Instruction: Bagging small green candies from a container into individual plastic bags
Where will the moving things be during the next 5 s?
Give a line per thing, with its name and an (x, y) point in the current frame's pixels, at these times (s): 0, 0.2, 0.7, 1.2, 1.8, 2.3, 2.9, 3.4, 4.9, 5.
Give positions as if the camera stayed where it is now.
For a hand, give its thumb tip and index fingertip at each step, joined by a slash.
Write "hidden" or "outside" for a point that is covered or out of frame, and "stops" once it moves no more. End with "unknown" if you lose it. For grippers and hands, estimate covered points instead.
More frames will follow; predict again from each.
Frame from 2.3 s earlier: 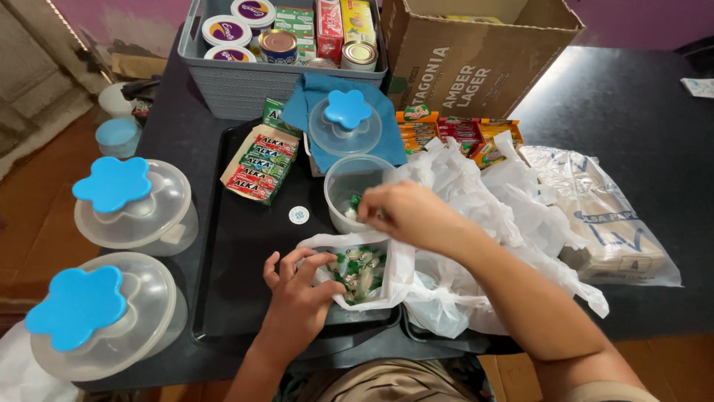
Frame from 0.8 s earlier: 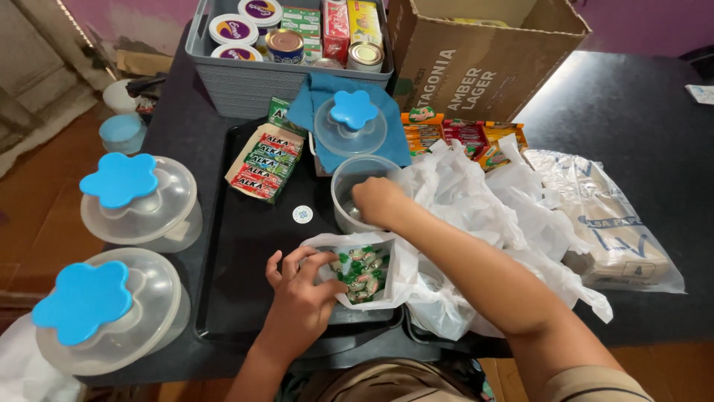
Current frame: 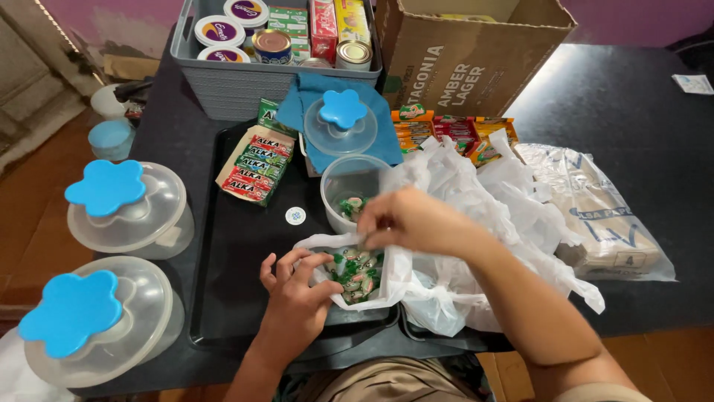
right hand: (368, 234)/(366, 232) (365, 212)/(358, 210) (348, 206)/(348, 206) (355, 206)/(353, 202) (354, 204)/(351, 207) (361, 205)/(352, 203) (354, 211)/(350, 212) (359, 219)/(373, 217) (360, 207)/(355, 198) (354, 219)/(349, 205)

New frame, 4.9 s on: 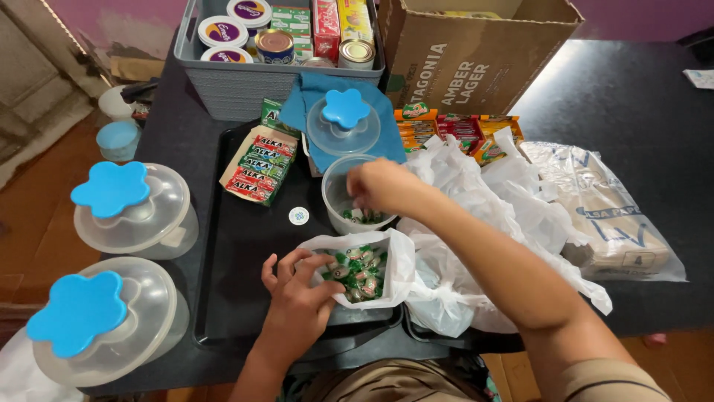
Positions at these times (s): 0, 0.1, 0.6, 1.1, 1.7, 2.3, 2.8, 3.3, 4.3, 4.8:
right hand: (362, 206)/(358, 198) (357, 218)/(352, 204) (353, 211)/(350, 206) (361, 237)/(367, 229) (343, 219)/(350, 199) (378, 235)/(376, 235) (345, 213)/(346, 199) (364, 206)/(372, 199) (351, 196)/(351, 198) (376, 191)/(380, 194)

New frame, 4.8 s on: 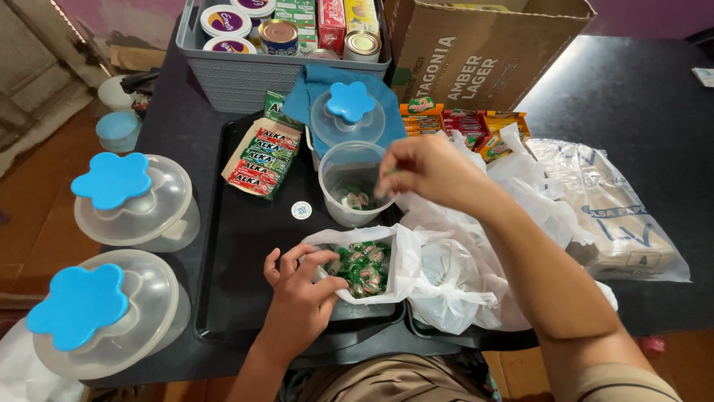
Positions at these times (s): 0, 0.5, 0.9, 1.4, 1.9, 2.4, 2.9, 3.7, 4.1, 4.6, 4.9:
small white plastic bag: (364, 266) (366, 266) (367, 272) (364, 277) (365, 272) (364, 270) (355, 265) (366, 273) (369, 277) (375, 278) (375, 282)
left hand: (333, 291)/(345, 292) (335, 293)/(345, 292) (339, 307)/(352, 306) (343, 298)/(348, 297) (342, 298)/(348, 295) (344, 302)/(341, 293) (311, 248)/(309, 247) (303, 270)/(278, 293) (387, 269)/(375, 275) (368, 258)/(359, 240) (379, 252)/(369, 270)
right hand: (381, 185)/(384, 188) (351, 202)/(346, 197) (351, 197)/(348, 196) (379, 250)/(366, 243) (354, 197)/(353, 194) (353, 204)/(365, 192) (427, 278)/(411, 256) (415, 247)/(439, 255) (382, 266)/(399, 261) (370, 220)/(371, 231) (373, 219)/(368, 214)

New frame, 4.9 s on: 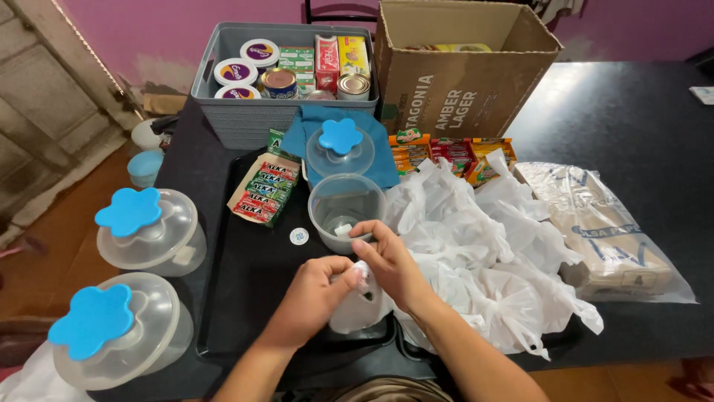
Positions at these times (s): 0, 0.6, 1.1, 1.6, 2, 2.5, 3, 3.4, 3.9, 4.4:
small white plastic bag: (359, 301) (355, 297) (361, 300) (447, 215) (438, 221) (438, 221) (438, 221) (438, 221) (438, 221) hidden
small clear plastic container: (347, 210) (347, 210) (347, 210) (347, 210) (347, 210) (345, 210) (351, 211) (350, 211) (352, 211) (197, 145)
clear lid with blue flower knob: (340, 148) (340, 148) (340, 148) (340, 148) (340, 148) (335, 146) (354, 183) (351, 196) (354, 194) (189, 113)
left hand: (358, 272)/(349, 289) (348, 269)/(360, 273) (343, 304)/(342, 308) (321, 307)/(325, 292) (328, 301)/(330, 285) (353, 246)/(299, 192) (356, 236)/(316, 193) (355, 239)/(315, 193) (331, 291)/(317, 243) (290, 328)/(289, 295)
right hand: (355, 242)/(351, 238) (371, 267)/(370, 264) (371, 312)/(369, 271) (487, 220)/(484, 209) (462, 235)/(472, 209) (324, 163)/(330, 117) (353, 189)/(350, 152) (350, 213)/(346, 175) (354, 244)/(361, 174) (201, 162)/(194, 87)

